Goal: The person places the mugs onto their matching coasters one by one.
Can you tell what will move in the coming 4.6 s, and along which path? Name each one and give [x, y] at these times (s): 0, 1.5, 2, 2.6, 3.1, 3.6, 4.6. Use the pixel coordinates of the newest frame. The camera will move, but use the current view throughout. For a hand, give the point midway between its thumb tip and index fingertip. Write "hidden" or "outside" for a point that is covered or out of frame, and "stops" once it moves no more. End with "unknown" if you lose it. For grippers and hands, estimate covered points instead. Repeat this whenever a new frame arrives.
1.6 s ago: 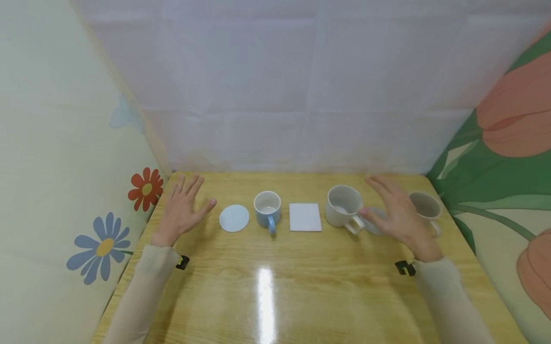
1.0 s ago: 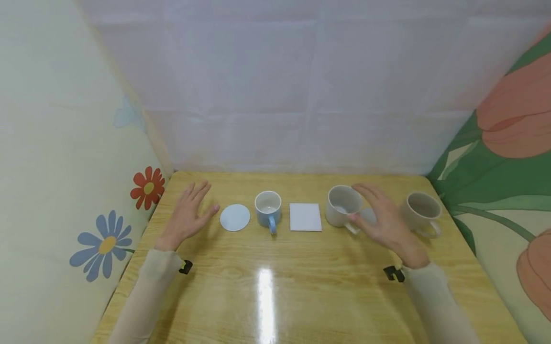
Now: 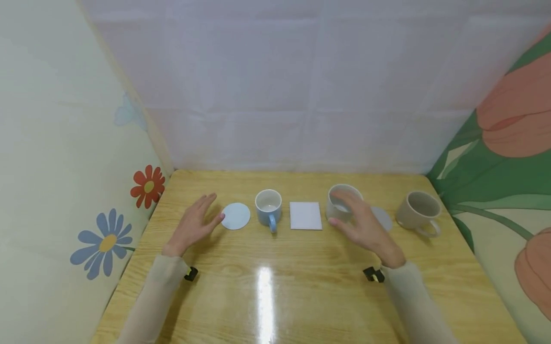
left hand: [222, 207] [228, 218] stops
right hand: [336, 208] [315, 219] [308, 222] [302, 223] [296, 224] [293, 223] [283, 225]

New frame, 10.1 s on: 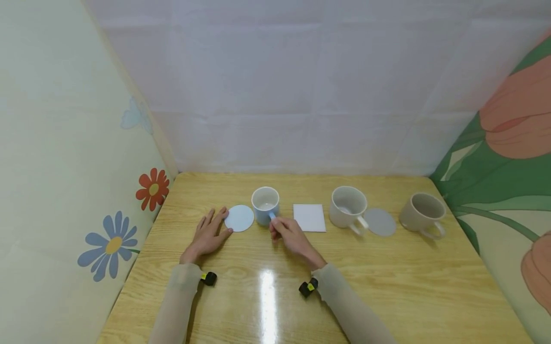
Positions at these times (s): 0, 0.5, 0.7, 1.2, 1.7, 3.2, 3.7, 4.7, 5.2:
blue mug with white interior: [266, 205] [264, 202] [262, 201] [260, 200] [256, 198] [245, 195] [241, 197] [239, 202] [239, 202]
right hand: [276, 227] [275, 223] [273, 222] [270, 222] [266, 220] [254, 218] [251, 220] stops

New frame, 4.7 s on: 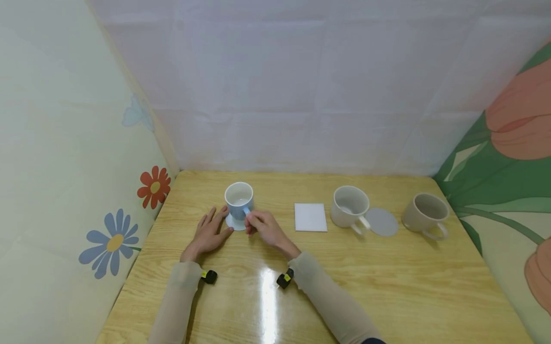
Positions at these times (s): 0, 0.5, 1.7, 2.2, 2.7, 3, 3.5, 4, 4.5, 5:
right hand: [249, 223] [249, 222] [248, 224] [247, 227] [245, 228] stops

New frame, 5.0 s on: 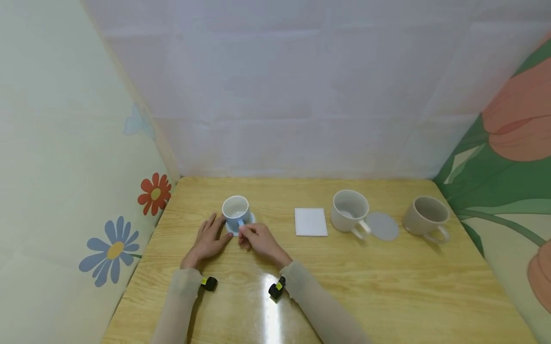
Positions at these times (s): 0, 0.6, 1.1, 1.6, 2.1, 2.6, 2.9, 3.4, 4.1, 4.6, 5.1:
left hand: [232, 225] [233, 225] [231, 223] [223, 218] [223, 216] [228, 213] [232, 213] [241, 211] [255, 208] [265, 208] [277, 208]
right hand: [242, 235] [243, 234] [250, 229] [257, 225] [272, 224] [289, 221] [297, 220] [313, 215] [330, 211] [341, 208] [353, 206]

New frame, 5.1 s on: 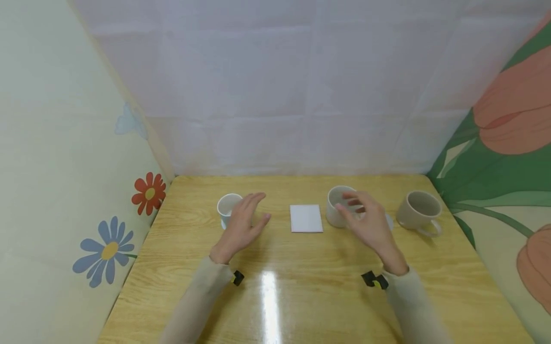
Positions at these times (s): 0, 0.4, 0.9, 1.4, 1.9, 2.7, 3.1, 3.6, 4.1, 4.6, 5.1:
left hand: [271, 206] [281, 207] [289, 213] [293, 214] [295, 215] [298, 217] stops
right hand: [347, 202] [354, 198] [356, 201] [362, 206] [368, 208] [368, 216] [367, 220] [365, 223] [364, 224] [359, 224] [364, 227]

